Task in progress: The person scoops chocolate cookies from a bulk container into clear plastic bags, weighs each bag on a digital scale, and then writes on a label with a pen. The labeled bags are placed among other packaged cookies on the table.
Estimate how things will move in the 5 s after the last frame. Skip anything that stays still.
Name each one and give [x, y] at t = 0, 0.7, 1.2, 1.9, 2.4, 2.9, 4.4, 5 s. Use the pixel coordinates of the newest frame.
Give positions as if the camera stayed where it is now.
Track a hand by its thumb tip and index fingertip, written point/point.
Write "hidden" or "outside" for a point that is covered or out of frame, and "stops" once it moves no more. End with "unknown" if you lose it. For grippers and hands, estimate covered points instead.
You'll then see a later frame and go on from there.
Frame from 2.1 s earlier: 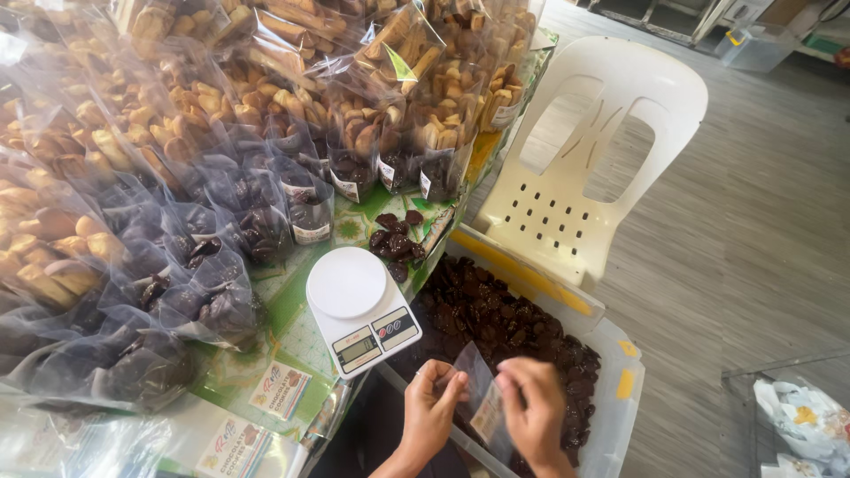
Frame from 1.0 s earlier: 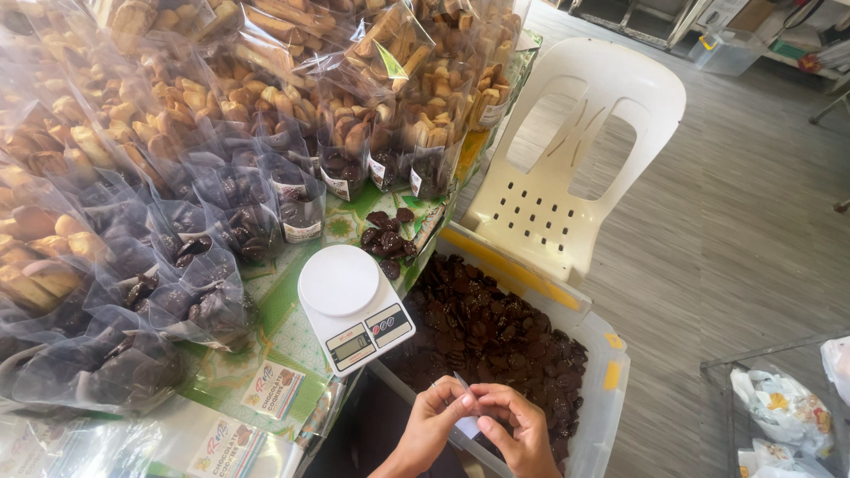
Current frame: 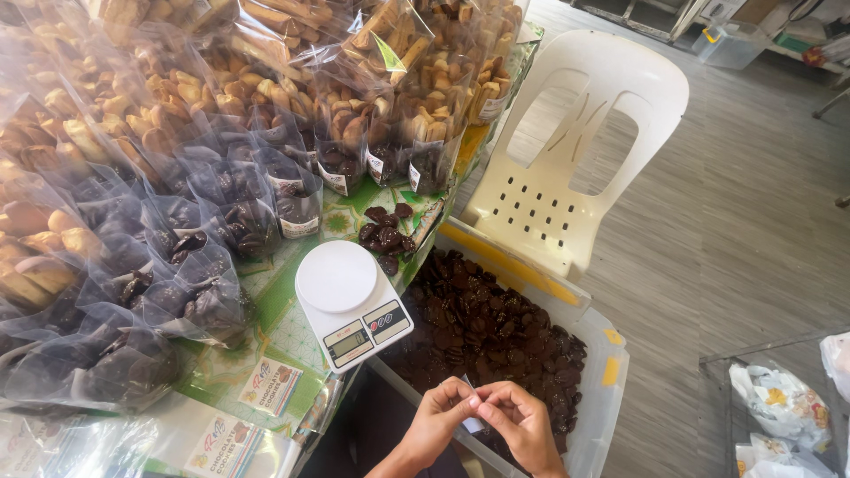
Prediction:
clear plastic bag with label: [471, 414] [471, 400] [464, 369] [474, 326] [504, 336] [511, 345] [523, 448] [528, 449]
left hand: [476, 397]/[476, 404] [488, 408]/[475, 414] [484, 398]/[472, 395] [487, 390]/[495, 381] [495, 388]/[518, 374] [502, 390]/[530, 350] [519, 425]/[511, 381] [489, 405]/[499, 376]
right hand: [485, 407]/[483, 407] [488, 405]/[483, 405] [508, 403]/[501, 399] [524, 376]/[521, 341] [536, 372]/[539, 345] [507, 379]/[506, 370] [485, 404]/[494, 435] [497, 422]/[482, 443]

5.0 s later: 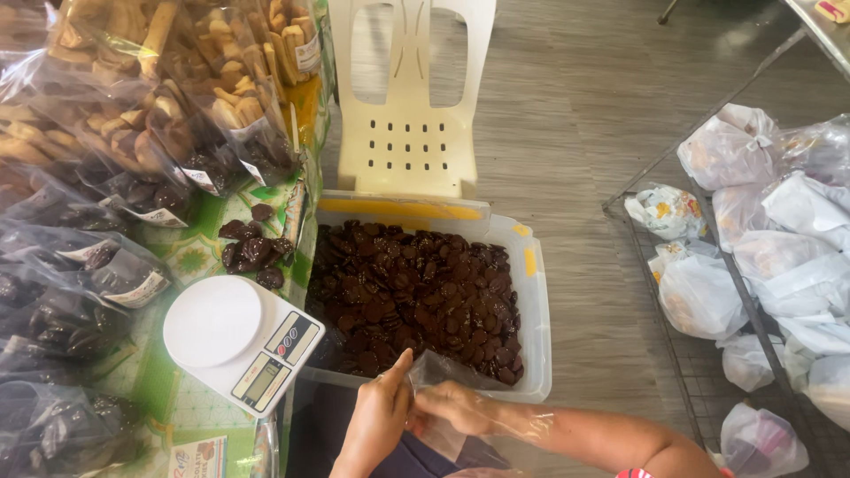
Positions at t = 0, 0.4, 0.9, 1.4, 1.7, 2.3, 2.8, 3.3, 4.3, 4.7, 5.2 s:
clear plastic bag with label: [457, 406] [475, 412] [472, 418] [487, 422] [488, 414] [479, 391] [411, 316] [396, 315] [410, 313] stops
handful of chocolate cookies: hidden hidden hidden hidden hidden hidden hidden [466, 337] [443, 276] [426, 278] [396, 318]
left hand: [404, 385]/[407, 350] [416, 432]/[420, 361] [437, 377]/[438, 350] [451, 390]/[449, 359] [444, 385]/[449, 357] [423, 379]/[433, 354] [366, 319]/[399, 308] [359, 321]/[393, 308] [366, 308]/[398, 301] [368, 306]/[400, 302] [359, 306]/[392, 297]
right hand: [421, 395]/[415, 422] [427, 411]/[419, 414] [420, 422]/[414, 430] [429, 424]/[433, 434] [436, 402]/[432, 419] [468, 370]/[442, 367] [471, 332]/[511, 308] [451, 374]/[446, 326] [447, 280]/[427, 262] [437, 295]/[420, 280] [409, 296]/[400, 278]

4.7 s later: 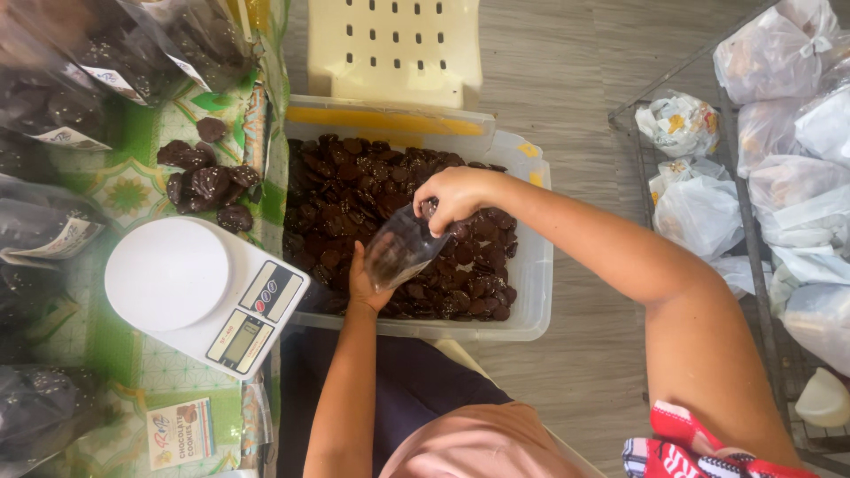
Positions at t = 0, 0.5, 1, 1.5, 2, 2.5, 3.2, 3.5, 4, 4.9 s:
clear plastic bag with label: [404, 247] [398, 248] [390, 248] [374, 234] [372, 296] [393, 283] [397, 255] [393, 253] [387, 255] [395, 258]
handful of chocolate cookies: [425, 218] [387, 256] [386, 256] [373, 243] [367, 298] [390, 279] [377, 270] hidden hidden hidden
handful of chocolate cookies: hidden hidden hidden hidden hidden hidden [452, 230] [412, 235] [389, 245] [391, 264]
left hand: [354, 242]/[390, 238] [345, 243]/[381, 231] [344, 243]/[379, 229] [330, 248]/[366, 229] [328, 266]/[380, 238] [347, 256]/[390, 237] [340, 251]/[380, 237] [340, 249]/[377, 236] [339, 247]/[379, 233] [335, 252]/[380, 236]
right hand: [438, 240]/[418, 220] [404, 236]/[393, 214] [370, 221]/[380, 238] [391, 342]/[395, 334] [422, 290]/[437, 255] [412, 294]/[408, 260] [444, 237]/[433, 218] [420, 247]/[401, 231] [391, 262]/[381, 228] [414, 235]/[406, 221]

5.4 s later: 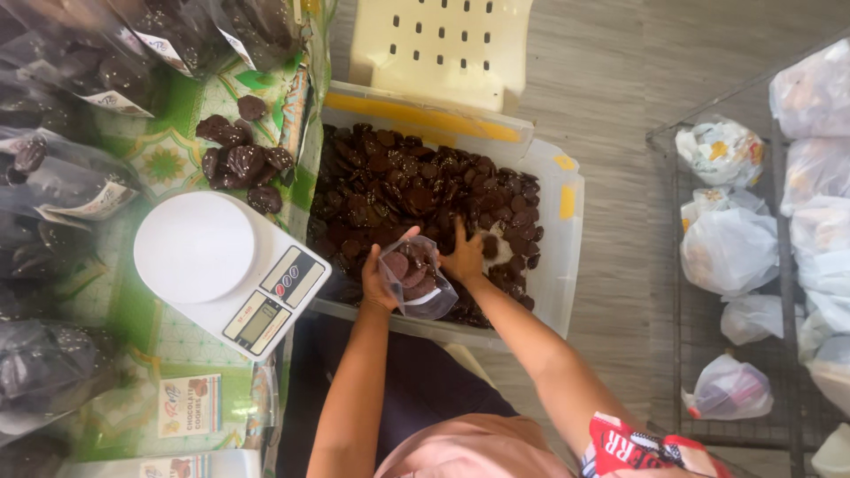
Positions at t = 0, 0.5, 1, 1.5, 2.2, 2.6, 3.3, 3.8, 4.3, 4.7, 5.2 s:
clear plastic bag with label: [416, 275] [414, 258] [418, 239] [416, 237] [420, 244] [423, 246] [469, 294] [487, 317] [494, 323] [496, 332] [494, 334]
handful of chocolate cookies: hidden [467, 276] [480, 217] [441, 216] [422, 243] hidden hidden hidden hidden hidden hidden
left hand: [372, 242]/[416, 229] [373, 239]/[406, 227] [368, 233]/[402, 224] [369, 234]/[403, 223] [365, 240]/[405, 231] [370, 242]/[413, 228] [384, 274]/[423, 232] [438, 288]/[466, 258] [433, 296]/[464, 280] [446, 308]/[468, 282] [445, 313]/[461, 280]
right hand: [433, 254]/[464, 213] [462, 289]/[456, 259] [481, 219]/[466, 190] [433, 235]/[440, 212] [450, 258]/[434, 252] [461, 257]/[446, 249] [494, 311]/[489, 305] [476, 336]/[494, 324] [506, 362]/[473, 331] [496, 330]/[480, 305] [489, 357]/[463, 303]

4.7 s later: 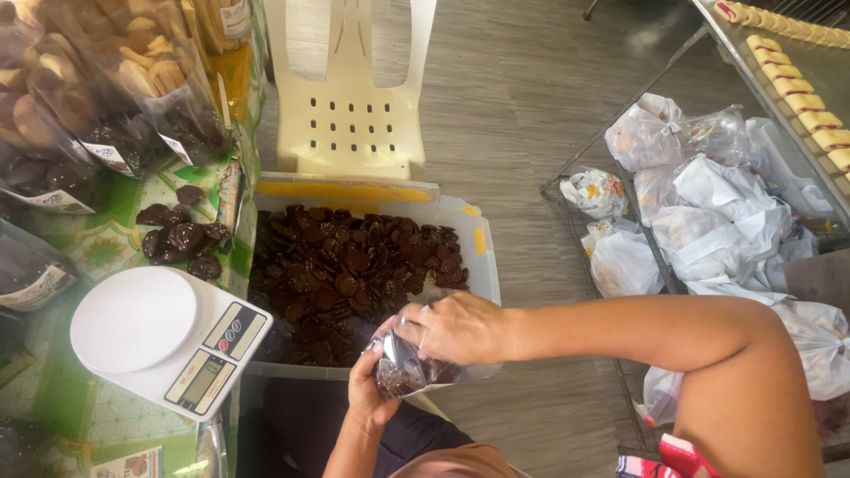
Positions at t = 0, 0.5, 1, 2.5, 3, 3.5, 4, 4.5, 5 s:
clear plastic bag with label: [425, 353] [422, 353] [419, 344] [397, 335] [394, 343] [399, 347] [410, 344] [406, 337] [419, 341]
left hand: [380, 344]/[397, 319] [377, 345]/[390, 317] [361, 335]/[383, 313] [336, 325]/[379, 302] [329, 329]/[372, 300] [329, 340]/[366, 304] [337, 347]/[371, 301] [337, 334]/[365, 305] [339, 323]/[392, 301]
right hand: [420, 347]/[403, 329] [418, 371]/[387, 328] [413, 358]/[369, 330] [421, 335]/[401, 318] [419, 373]/[406, 366] [403, 345]/[402, 324] [416, 323]/[395, 312] [410, 320]/[401, 313] [410, 348]/[414, 343]

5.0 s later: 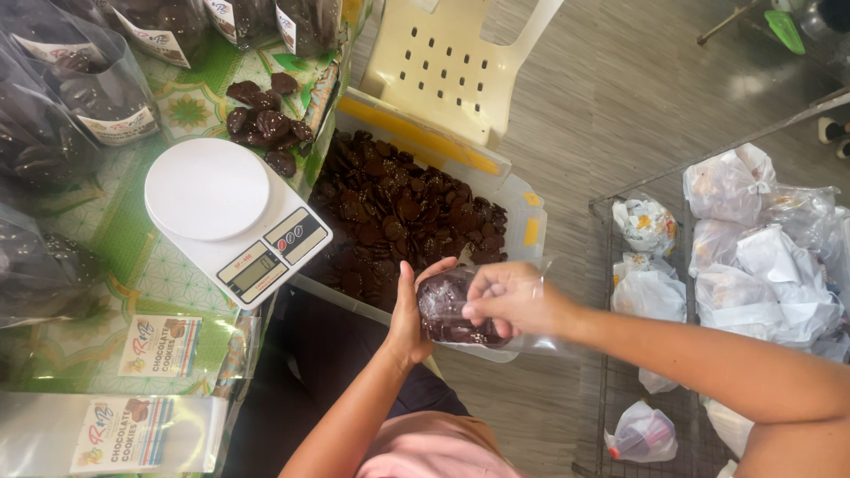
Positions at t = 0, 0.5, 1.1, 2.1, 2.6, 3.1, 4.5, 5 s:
clear plastic bag with label: [475, 307] [464, 299] [461, 297] [472, 296] [469, 296] [467, 310] [470, 302] [462, 318]
left hand: [404, 262]/[456, 260] [413, 295]/[436, 253] [403, 287]/[426, 252] [406, 297]/[433, 252] [396, 271]/[431, 253] [426, 280]/[461, 288] [421, 287]/[450, 267] [424, 269]/[468, 280]
right hand: [468, 310]/[471, 306] [501, 298]/[500, 283] [498, 285]/[486, 261] [477, 289]/[495, 287] [499, 278]/[507, 285] [482, 287]/[497, 285] [526, 294]/[521, 288] [482, 357]/[492, 342]

